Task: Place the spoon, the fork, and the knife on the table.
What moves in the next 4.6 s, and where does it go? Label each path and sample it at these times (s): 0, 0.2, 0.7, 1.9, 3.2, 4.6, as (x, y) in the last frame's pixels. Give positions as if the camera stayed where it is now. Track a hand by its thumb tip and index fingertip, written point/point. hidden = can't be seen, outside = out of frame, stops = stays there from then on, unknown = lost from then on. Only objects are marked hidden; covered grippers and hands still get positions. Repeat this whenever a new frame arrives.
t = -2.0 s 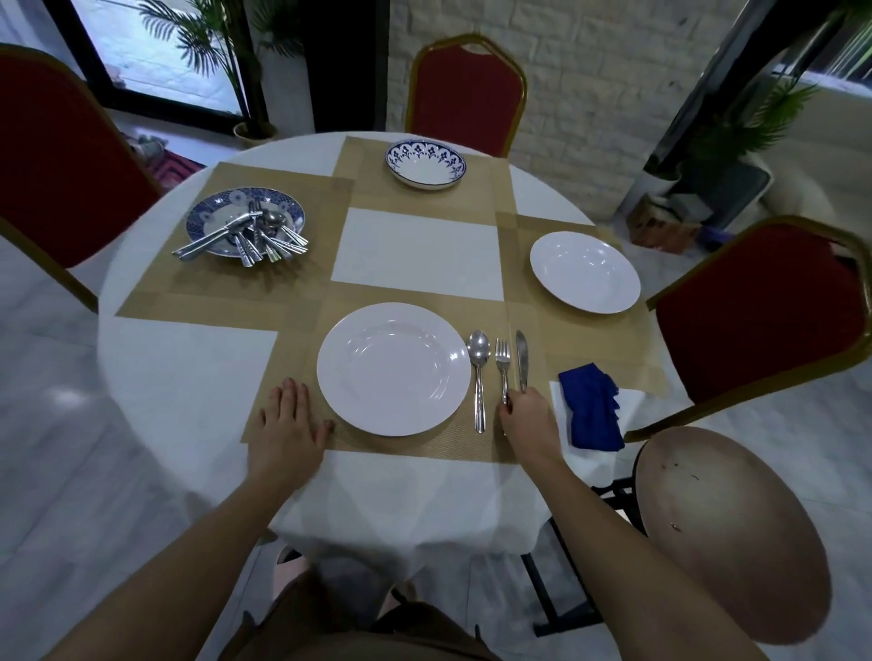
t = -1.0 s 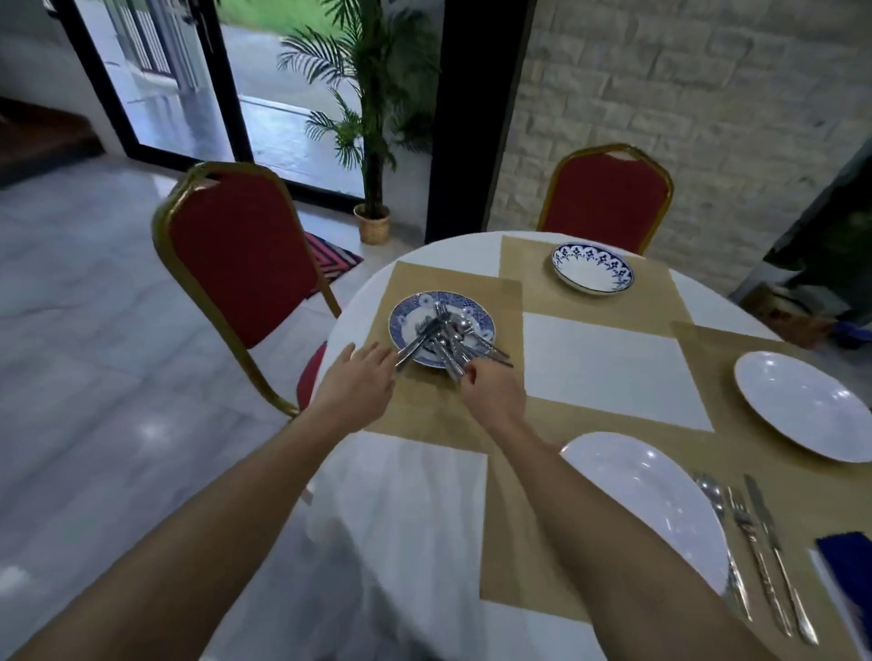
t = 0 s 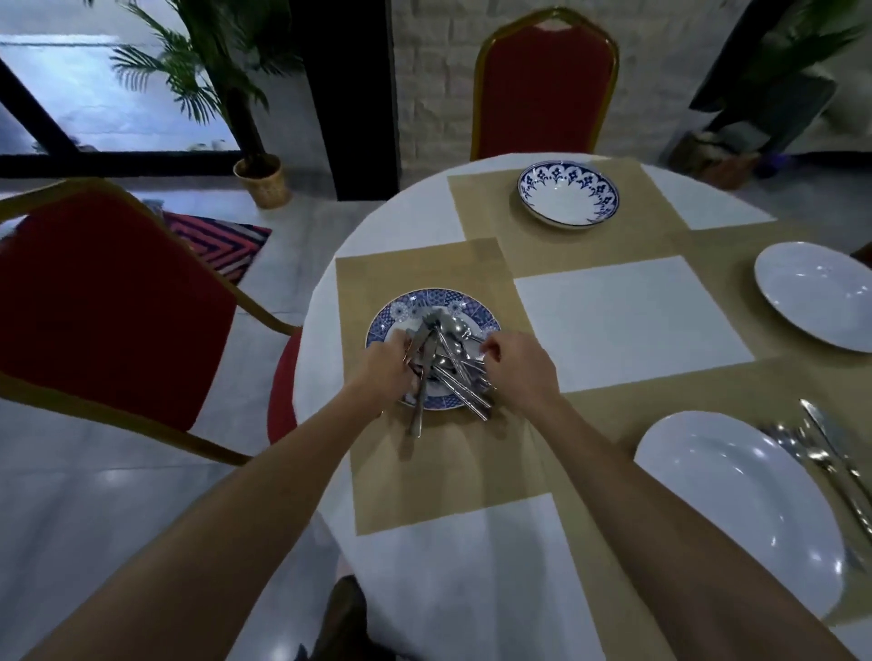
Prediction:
silver fork with patterned handle: hidden hidden hidden hidden (358, 271) (410, 253)
silver spoon with patterned handle: hidden hidden (481, 342) (514, 343) (496, 308) (413, 270)
left hand: (399, 362)/(401, 344) (386, 364)/(383, 358) (385, 356)/(387, 352) (431, 340)/(427, 334) (346, 283)/(349, 279) (370, 256)/(383, 256)
right hand: (492, 348)/(484, 350) (482, 338)/(479, 344) (494, 344)/(497, 328) (526, 354)/(524, 357) (491, 313)/(490, 311) (409, 268)/(409, 271)

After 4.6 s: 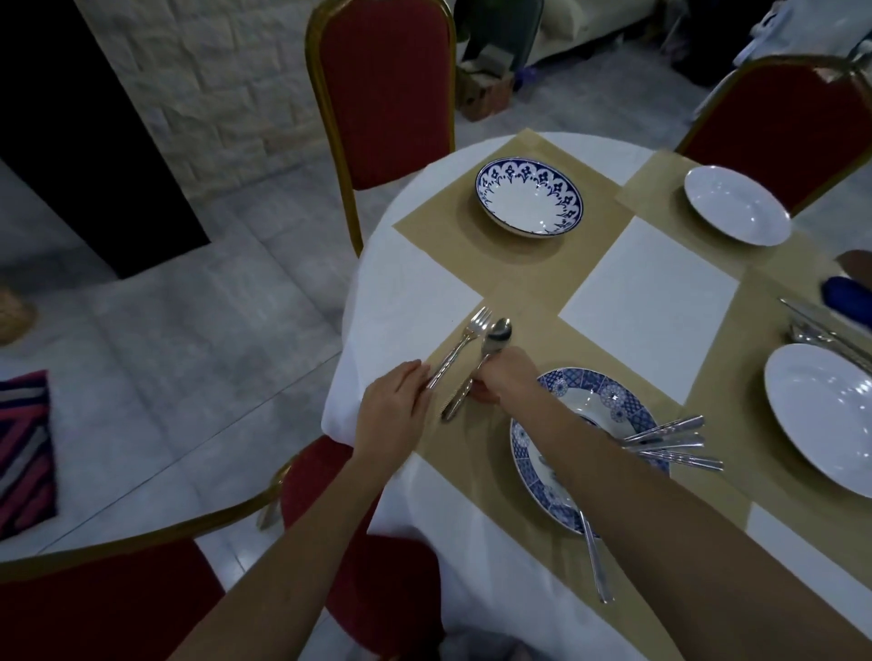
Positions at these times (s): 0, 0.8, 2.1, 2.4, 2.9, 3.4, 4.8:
silver table knife: hidden hidden (606, 477) (606, 477) (628, 396) (502, 387) (483, 397)
left hand: (425, 385)/(423, 371) (412, 398)/(420, 376) (502, 498)/(476, 447) (502, 496)/(475, 446) (496, 503)/(468, 436) (416, 392)/(414, 352) (410, 394)/(414, 358)
right hand: (472, 370)/(476, 373) (469, 375)/(476, 377) (615, 480)/(608, 462) (589, 498)/(605, 481) (616, 397)/(626, 391) (499, 382)/(504, 396) (498, 370)/(496, 367)

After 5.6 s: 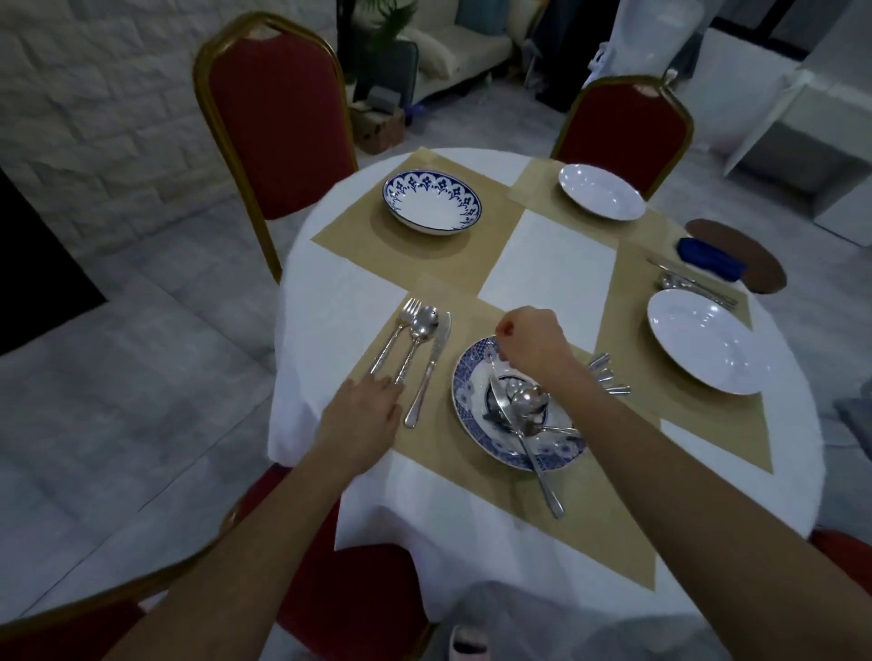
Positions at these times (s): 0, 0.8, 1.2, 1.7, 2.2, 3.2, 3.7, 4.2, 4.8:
shiny silver spoon: hidden hidden hidden (593, 368) (626, 363) (613, 370) (618, 373) (601, 398) (659, 353)
left hand: (399, 400)/(400, 396) (541, 447)/(513, 436) (577, 430)/(569, 403) (571, 416)/(563, 394) (571, 423)/(567, 408) (564, 431)/(542, 428) (548, 434)/(529, 408) (556, 427)/(562, 429) (562, 423)/(527, 409)
right hand: (507, 332)/(498, 341) (605, 375)/(595, 384) (591, 378)/(571, 366) (616, 368)/(609, 376) (648, 372)/(639, 379) (626, 379)/(615, 385) (629, 386)/(620, 395) (604, 411)/(610, 417) (621, 386)/(653, 383)

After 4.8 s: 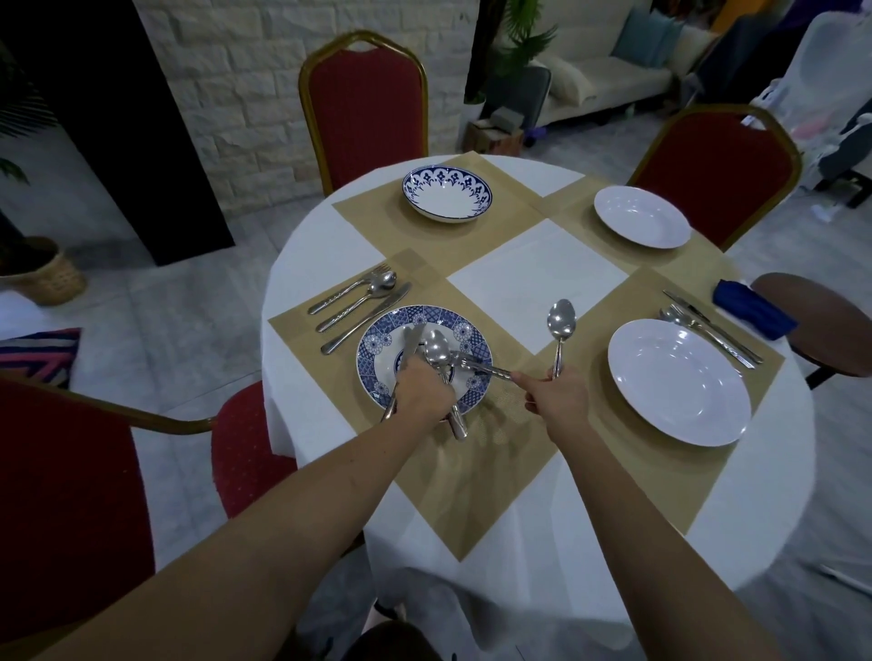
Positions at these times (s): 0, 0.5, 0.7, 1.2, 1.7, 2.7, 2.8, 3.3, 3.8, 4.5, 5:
shiny silver spoon: (559, 352) (524, 375) (533, 387) (519, 378) (305, 344) outside outside outside (180, 53) (396, 74) (458, 122)
shiny silver fork: hidden hidden hidden (410, 378) (259, 335) outside outside outside (228, 54) (452, 93) (506, 173)
left hand: (444, 389)/(421, 368) (486, 381)/(472, 393) (473, 399)/(463, 402) (430, 382)/(438, 393) (222, 373)/(227, 375) outside outside outside (146, 22)/(153, 13) (412, 64)/(416, 60) (487, 136)/(491, 137)
right hand: (512, 373)/(544, 379) (486, 398)/(508, 404) (506, 408)/(520, 413) (490, 384)/(500, 408) (293, 358)/(290, 371) outside outside outside (171, 53)/(172, 59) (386, 82)/(389, 77) (447, 127)/(449, 124)

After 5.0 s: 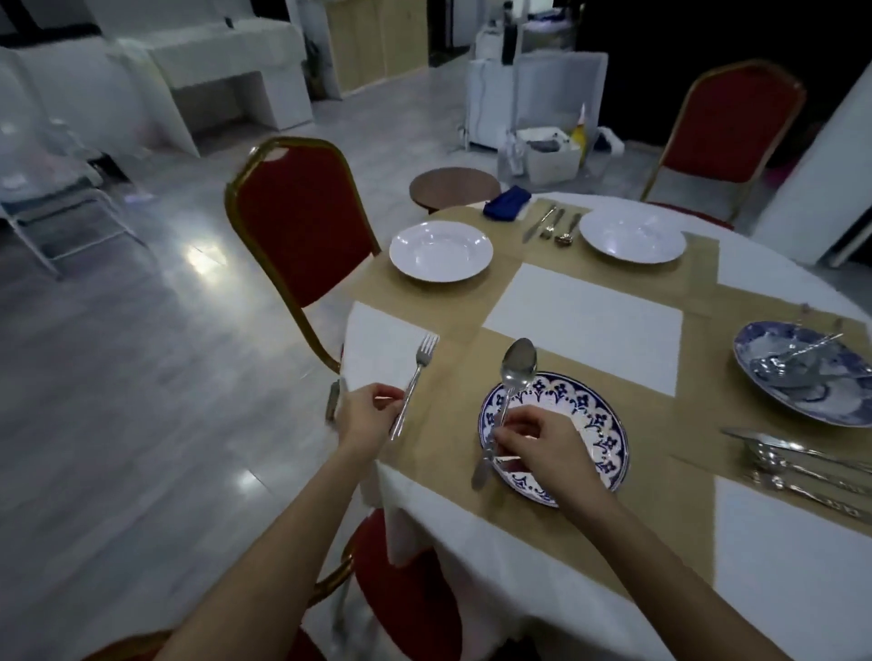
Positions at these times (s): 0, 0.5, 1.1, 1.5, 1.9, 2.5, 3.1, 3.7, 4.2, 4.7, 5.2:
shiny silver spoon: (504, 406) (445, 413) (443, 404) stops
silver dinner knife: hidden hidden hidden hidden hidden outside (858, 378) (856, 364) (587, 369) (453, 437) (462, 425)
left hand: (400, 400)/(401, 394) (401, 400)/(407, 398) (406, 398)/(412, 394) (408, 399)/(412, 393) (420, 393)/(426, 385) (711, 428)/(694, 416) (853, 433)/(798, 393) (807, 414)/(759, 375) (464, 458)/(436, 443) (420, 512)/(415, 465) (414, 500)/(419, 468)
right hand: (498, 434)/(494, 431) (442, 427)/(441, 419) (446, 416)/(442, 419) (448, 416)/(446, 419) (500, 375)/(493, 371) (780, 366)/(761, 357) (866, 380)/(847, 371) (864, 377)/(858, 373) (573, 391)/(577, 385) (441, 459)/(445, 454) (462, 436)/(457, 437)

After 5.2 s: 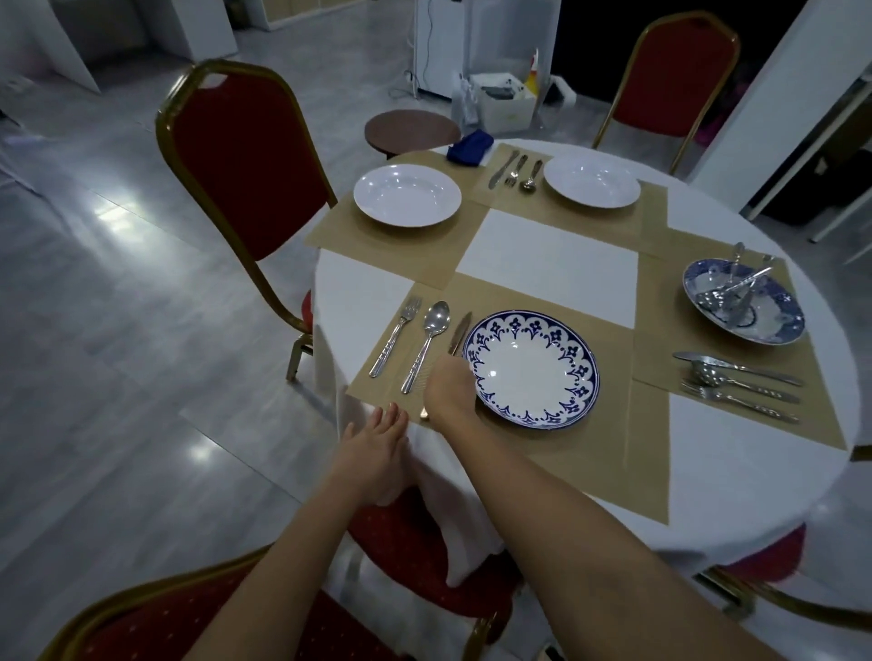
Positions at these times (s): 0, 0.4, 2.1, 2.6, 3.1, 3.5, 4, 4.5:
silver dinner knife: (448, 361) (450, 361) hidden hidden (457, 392) stops
large silver spoon: (725, 292) (725, 292) (725, 292) (719, 293) (737, 282) (707, 335) outside hidden
silver dinner fork: hidden hidden hidden (718, 282) (783, 252) (821, 279) outside hidden
left hand: (405, 434)/(406, 406) (406, 432)/(406, 405) (774, 287)/(784, 287) (748, 277)/(754, 272) (764, 281)/(766, 282) (759, 348)/(748, 347) unknown
right hand: (447, 373)/(441, 375) (440, 382)/(439, 379) (796, 253)/(774, 254) (735, 264)/(719, 254) (806, 269)/(799, 262) (824, 323)/(819, 315) outside unknown

